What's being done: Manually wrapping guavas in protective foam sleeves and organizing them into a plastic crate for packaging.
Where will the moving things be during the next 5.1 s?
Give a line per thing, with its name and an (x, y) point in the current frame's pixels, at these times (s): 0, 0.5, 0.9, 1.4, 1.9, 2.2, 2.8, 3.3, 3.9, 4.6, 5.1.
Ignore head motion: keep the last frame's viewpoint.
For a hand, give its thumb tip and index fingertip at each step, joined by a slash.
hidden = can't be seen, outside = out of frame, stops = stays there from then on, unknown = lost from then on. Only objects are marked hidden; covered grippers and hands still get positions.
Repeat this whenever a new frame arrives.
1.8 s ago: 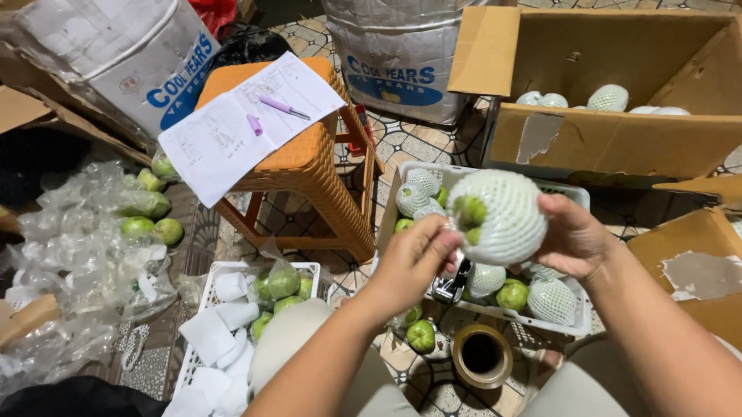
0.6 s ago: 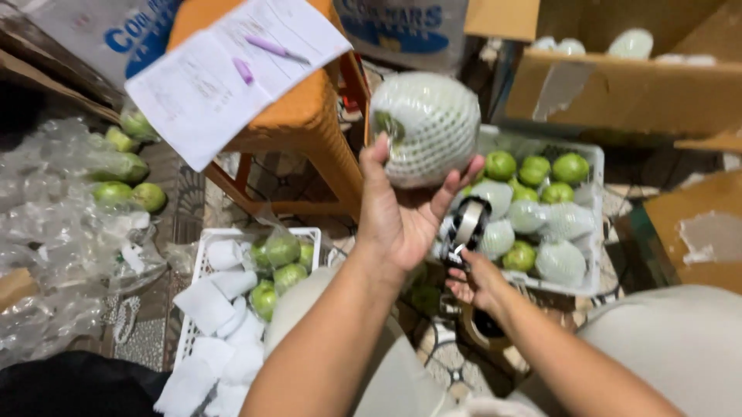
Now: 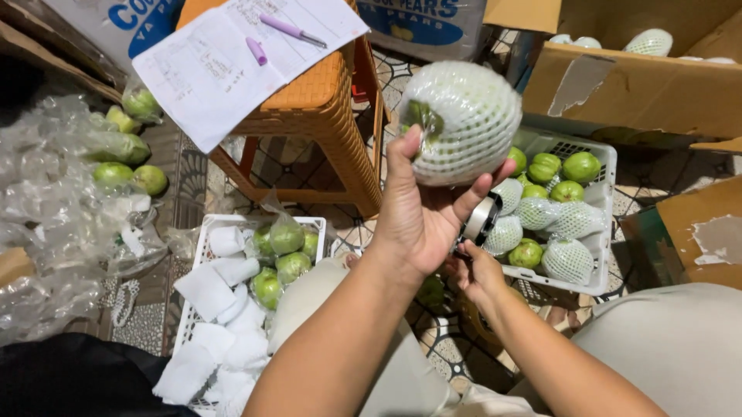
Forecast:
large guava in foam net and plastic: (459, 123) (462, 125) (472, 132) (484, 137) (489, 140) (515, 155) (515, 153) (525, 155) (535, 183) (512, 210) (513, 206)
left hand: (424, 130)/(466, 126) (420, 130)/(472, 126) (428, 136)/(478, 132) (454, 148)/(473, 136) (479, 159)/(441, 125) (519, 180)/(469, 129) (509, 191)/(460, 124) (514, 201)/(468, 122) (456, 163)/(517, 165) (472, 174)/(507, 164) (467, 166)/(499, 168)
right hand: (465, 240)/(462, 248) (463, 257)/(457, 265) (460, 258)/(458, 270) (445, 270)/(444, 279) (591, 202)/(588, 179) (592, 219)/(652, 129) (532, 182)/(563, 133) (547, 187)/(625, 89) (558, 233)/(562, 140) (558, 220)/(569, 190) (608, 186)/(597, 197)

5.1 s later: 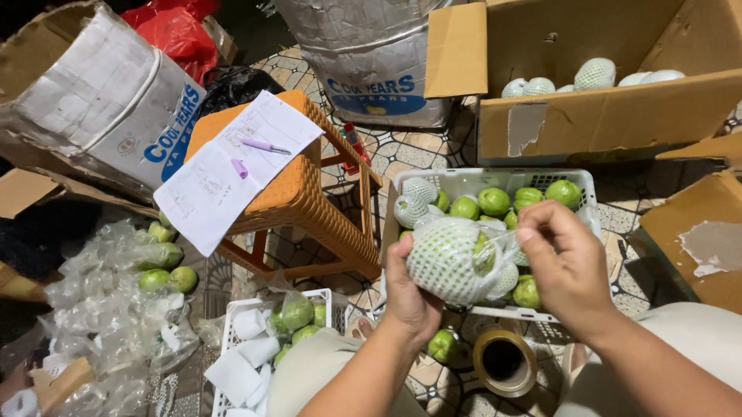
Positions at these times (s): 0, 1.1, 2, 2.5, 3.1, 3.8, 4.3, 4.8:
large guava in foam net and plastic: (452, 261) (438, 255) (438, 261) (438, 256) (476, 290) (529, 374) (468, 269) (494, 276)
left hand: (402, 234)/(440, 227) (398, 239)/(427, 217) (406, 257)/(423, 221) (387, 235)/(428, 223) (443, 241)/(489, 268) (519, 307)/(527, 285) (434, 236)/(458, 233) (433, 244)/(445, 275)
right hand: (528, 229)/(522, 241) (516, 264)/(509, 247) (507, 276)/(506, 243) (525, 295)/(521, 255) (520, 283)/(516, 291) (478, 327)/(493, 330) (464, 319)/(442, 263) (513, 238)/(456, 241)

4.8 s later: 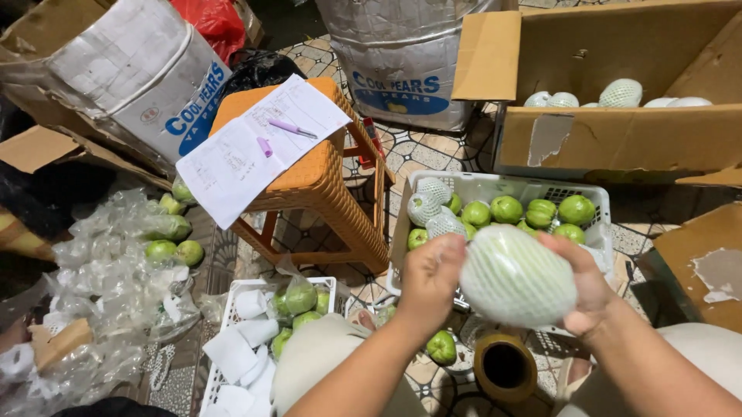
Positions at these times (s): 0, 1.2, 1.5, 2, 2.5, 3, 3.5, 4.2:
large guava in foam net and plastic: (517, 277) (514, 298) (458, 229) (446, 227) (450, 228) (451, 228) (454, 230) (460, 235)
left hand: (457, 240)/(466, 272) (515, 345)/(504, 235) (435, 216)/(448, 213) (422, 210)/(434, 209) (427, 214)/(436, 218) (428, 215)/(438, 217) (431, 217)/(440, 219) (438, 221)/(444, 221)
right hand: (542, 240)/(481, 240) (500, 249)/(494, 263) (497, 256)/(488, 267) (465, 285)/(461, 299) (451, 305)/(452, 311) (467, 308)/(463, 317) (461, 310)/(457, 320) (456, 320)/(452, 326)

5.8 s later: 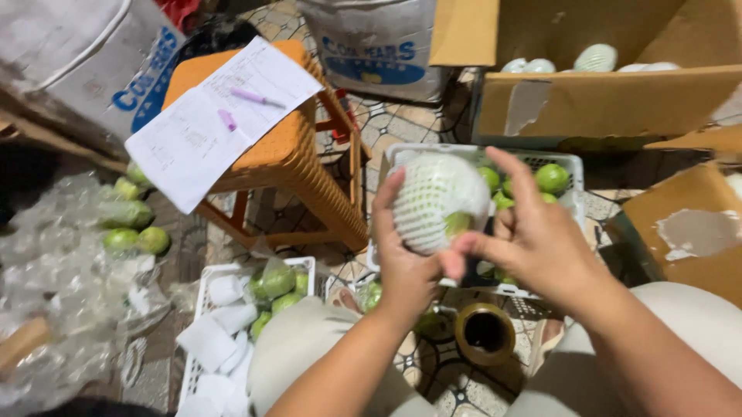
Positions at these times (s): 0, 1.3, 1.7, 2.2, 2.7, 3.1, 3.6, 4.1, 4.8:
smaller guava in foam net and plastic: (514, 228) (514, 228) (514, 228) (514, 228) (514, 228) (516, 233) (527, 212) (491, 168) (481, 189)
black tape dispenser: (455, 267) (455, 267) (488, 241) (470, 241) (466, 253) stops
left hand: (470, 252)/(403, 174) (448, 206)/(438, 187) (495, 250)/(467, 234) (451, 253)/(444, 247) (455, 263)/(456, 263) (447, 262)/(447, 255) (430, 218)/(439, 221) (444, 140)/(513, 166) (448, 170)/(450, 166)

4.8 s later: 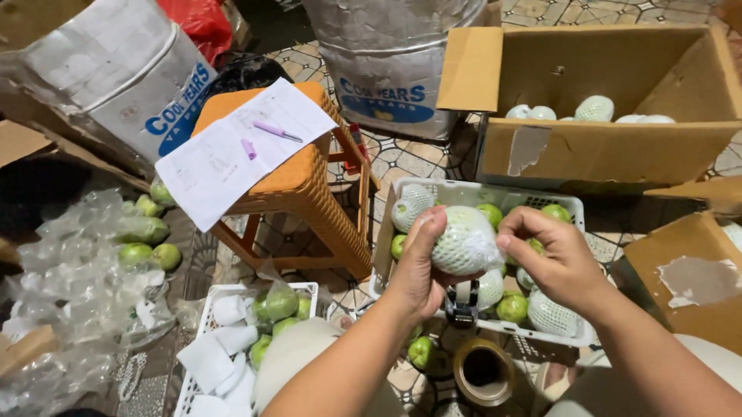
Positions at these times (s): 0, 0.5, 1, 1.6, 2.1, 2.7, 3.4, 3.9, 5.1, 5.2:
smaller guava in foam net and plastic: (461, 240) (457, 235) (454, 228) (474, 226) (471, 234) (455, 226) (516, 282) (513, 330) (499, 230) (494, 243)
left hand: (439, 216)/(445, 211) (426, 206)/(450, 224) (429, 216)/(423, 205) (432, 235)/(423, 207) (424, 240)/(417, 209) (410, 210)/(434, 201) (487, 267)/(454, 193) (493, 278)/(508, 282) (463, 254)/(468, 256) (471, 259)/(467, 265)
right hand: (504, 235)/(507, 244) (486, 239)/(484, 234) (515, 258)/(515, 252) (536, 264)/(534, 272) (502, 266)/(501, 247) (523, 269)/(547, 259) (511, 263)/(522, 271) (477, 278)/(479, 273) (533, 215)/(496, 207) (521, 219)/(486, 227)

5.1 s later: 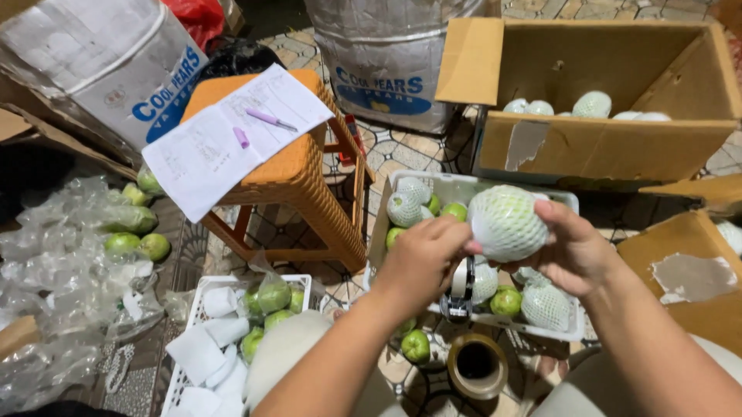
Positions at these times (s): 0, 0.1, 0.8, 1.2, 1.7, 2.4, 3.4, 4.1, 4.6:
smaller guava in foam net and plastic: (508, 222) (503, 235) (447, 206) (416, 204) (423, 207) (430, 212) (447, 211) (464, 212) (471, 243)
left hand: (462, 248)/(467, 249) (471, 253)/(467, 259) (457, 225)/(437, 177) (400, 207)/(414, 185) (405, 208)/(421, 186) (415, 213)/(430, 193) (458, 241)/(424, 191) (456, 252)/(434, 189) (434, 209)/(481, 211)
right hand: (535, 209)/(495, 200) (522, 212)/(485, 221) (477, 284)/(474, 288) (462, 296)/(463, 306) (459, 319)/(458, 325) (463, 325)/(471, 339) (482, 236)/(477, 244) (474, 255)/(462, 196) (476, 289)/(477, 206)

